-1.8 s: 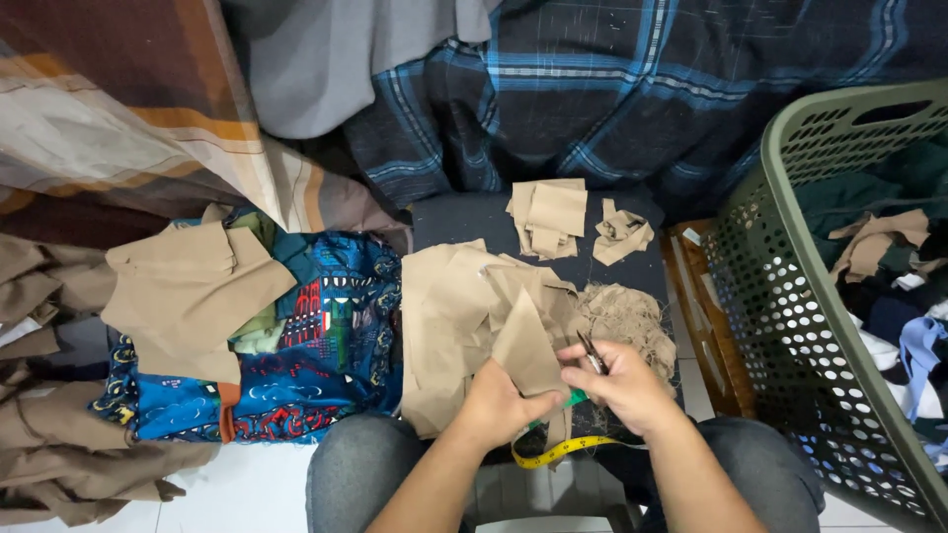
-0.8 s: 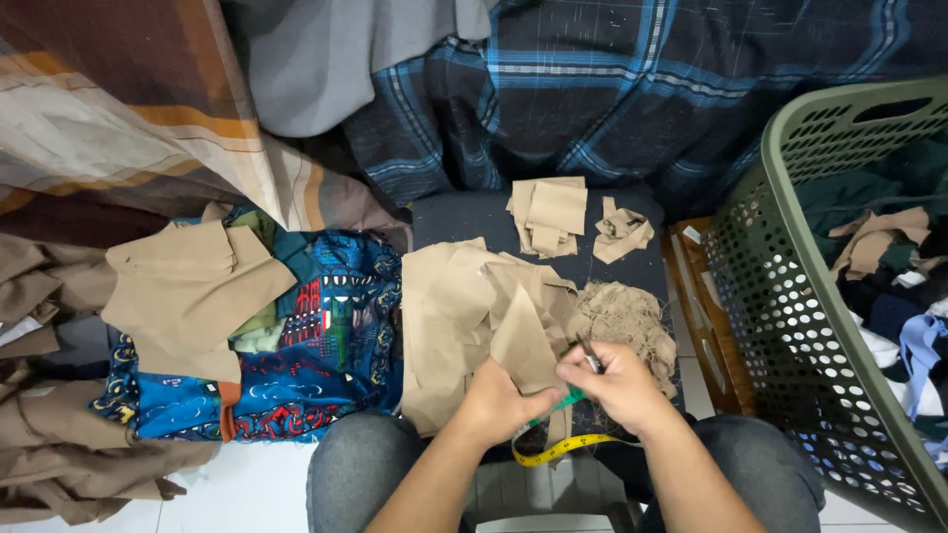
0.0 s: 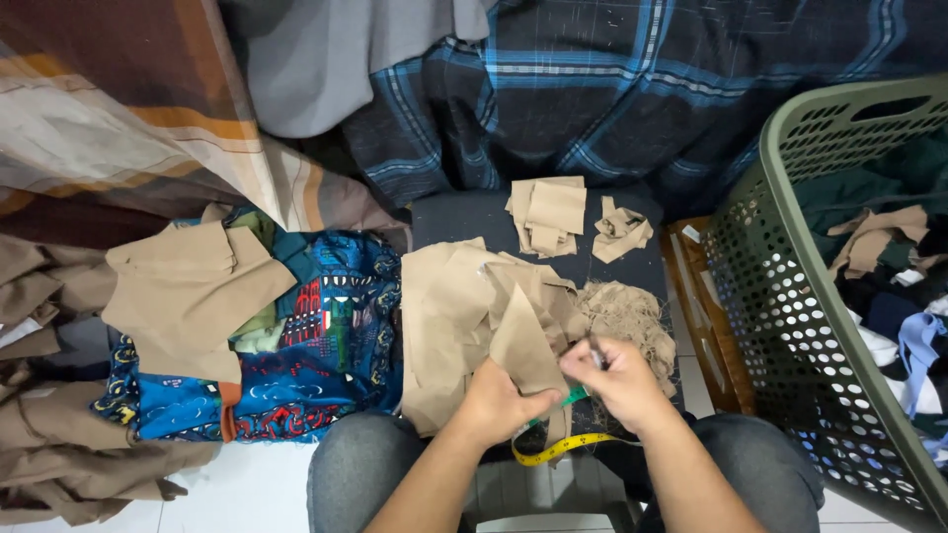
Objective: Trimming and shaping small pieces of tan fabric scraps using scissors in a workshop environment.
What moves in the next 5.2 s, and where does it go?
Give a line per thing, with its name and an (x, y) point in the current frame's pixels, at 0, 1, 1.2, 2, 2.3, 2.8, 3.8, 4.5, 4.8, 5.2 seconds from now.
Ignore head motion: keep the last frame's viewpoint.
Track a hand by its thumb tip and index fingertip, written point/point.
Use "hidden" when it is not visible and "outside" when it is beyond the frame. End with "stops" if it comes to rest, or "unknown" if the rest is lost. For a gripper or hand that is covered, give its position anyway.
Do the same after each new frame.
tan fabric piece: (523, 345) (542, 356) (545, 359) (553, 360) (550, 357) (495, 328) stops
small black thread scissors: (595, 354) (596, 347) (606, 338) (609, 336) (618, 328) (578, 356) (559, 365) stops
left hand: (565, 394)/(552, 354) (572, 411)/(562, 359) (574, 419)/(562, 370) (578, 442)/(577, 387) (578, 432)/(580, 381) (531, 361)/(512, 351) (531, 353)/(525, 339) (533, 350)/(524, 333) (533, 353)/(525, 343) (524, 347)/(519, 329)
right hand: (562, 365)/(567, 374) (563, 354)/(565, 361) (575, 345)/(574, 352) (577, 342)/(576, 348) (597, 327)/(584, 332) (574, 353)/(566, 353) (550, 365)/(557, 371) (556, 360)/(559, 363) (550, 364)/(556, 367) (549, 365)/(555, 369)

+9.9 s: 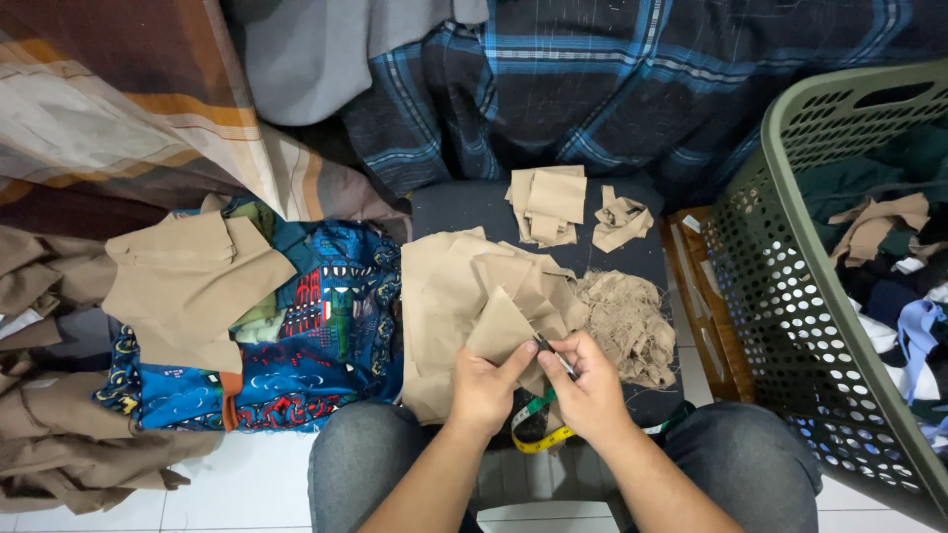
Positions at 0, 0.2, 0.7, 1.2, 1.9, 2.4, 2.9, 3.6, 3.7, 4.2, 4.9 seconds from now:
small black thread scissors: (555, 355) (556, 356) (554, 355) (555, 356) (557, 355) (561, 352) (559, 353) (560, 353) (562, 351) (570, 362) (575, 367)
left hand: (531, 343)/(530, 326) (532, 343)/(526, 322) (532, 344)/(527, 323) (533, 345)/(528, 329) (535, 348)/(536, 336) (537, 347)/(534, 336) (543, 350)/(543, 342) (544, 352)/(544, 348) (544, 353)/(543, 347) (542, 355)/(535, 340) (527, 333)/(511, 312)
right hand: (544, 356)/(550, 355) (545, 356)/(551, 355) (543, 357)/(549, 356) (544, 355)/(550, 360) (547, 355)/(552, 358) (553, 354)/(556, 352) (551, 353)/(554, 353) (551, 353)/(553, 356) (556, 349)/(557, 357) (550, 358)/(554, 363) (546, 366)/(560, 372)

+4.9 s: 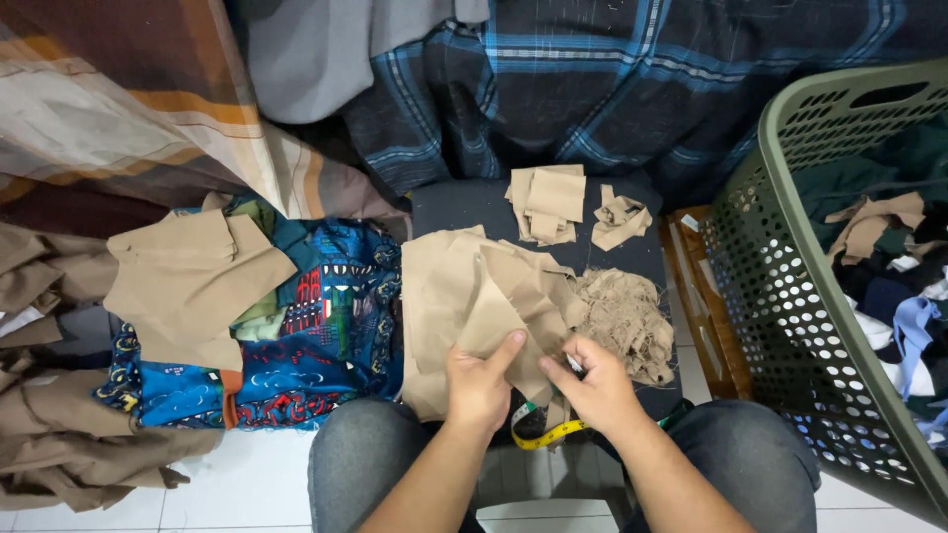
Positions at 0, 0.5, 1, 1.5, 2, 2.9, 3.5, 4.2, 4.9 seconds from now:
small black thread scissors: (573, 363) (557, 353) stops
left hand: (526, 329)/(509, 308) (526, 336)/(516, 313) (528, 337)/(521, 322) (530, 338)/(522, 322) (529, 339)/(521, 321) (529, 337)/(521, 326) stops
right hand: (544, 362)/(558, 368) (548, 356)/(552, 346) stops

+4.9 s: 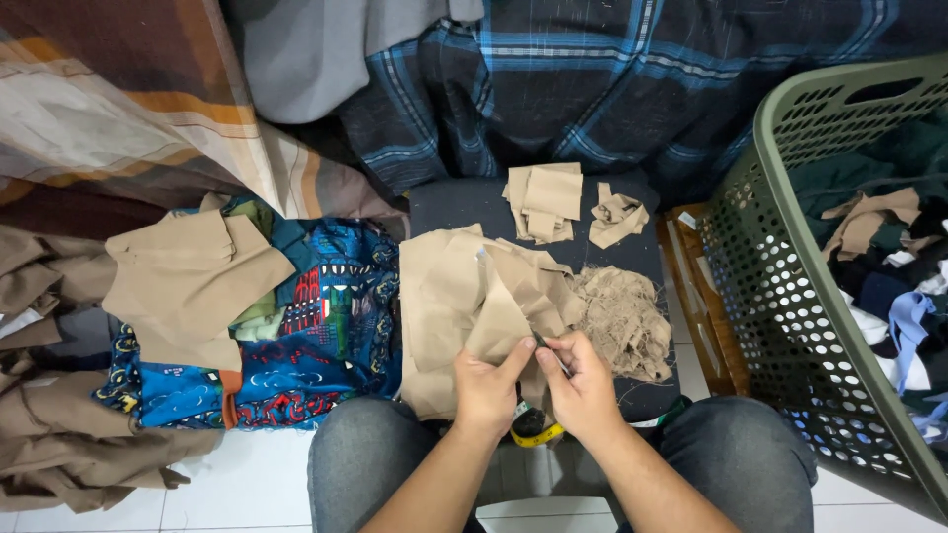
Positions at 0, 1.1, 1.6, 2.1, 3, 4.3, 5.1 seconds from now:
left hand: (530, 339)/(525, 325) (531, 341)/(525, 324) (539, 344)/(534, 328) (538, 343)/(535, 330) (544, 347)/(539, 330) (544, 348)/(541, 333) (549, 351)/(544, 336)

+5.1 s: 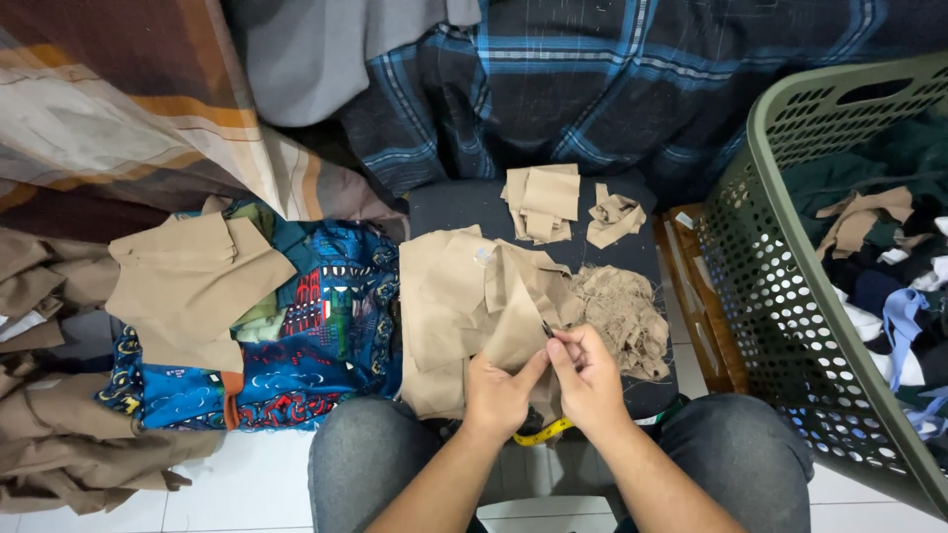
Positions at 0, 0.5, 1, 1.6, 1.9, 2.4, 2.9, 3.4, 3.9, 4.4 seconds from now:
tan fabric piece: (518, 327) (520, 328) (520, 328) (513, 324) (504, 318) (497, 316) (499, 318) stops
small black thread scissors: (557, 341) (558, 340) (559, 340) (571, 353) (564, 358) (572, 353) (552, 350) stops
left hand: (547, 350)/(543, 336) (549, 352)/(544, 336) (550, 353)/(542, 335) (540, 345)/(534, 330) (525, 330)/(511, 317) (523, 326)/(501, 312) (534, 332)/(505, 309) (536, 339)/(511, 315) (536, 341)/(512, 316) (545, 349)/(520, 323)
right hand: (554, 344)/(554, 348) (554, 344)/(553, 345) (555, 344)/(555, 346) (547, 349)/(549, 346) (535, 364)/(539, 362) (552, 347)/(552, 333) (544, 352)/(543, 341) stops

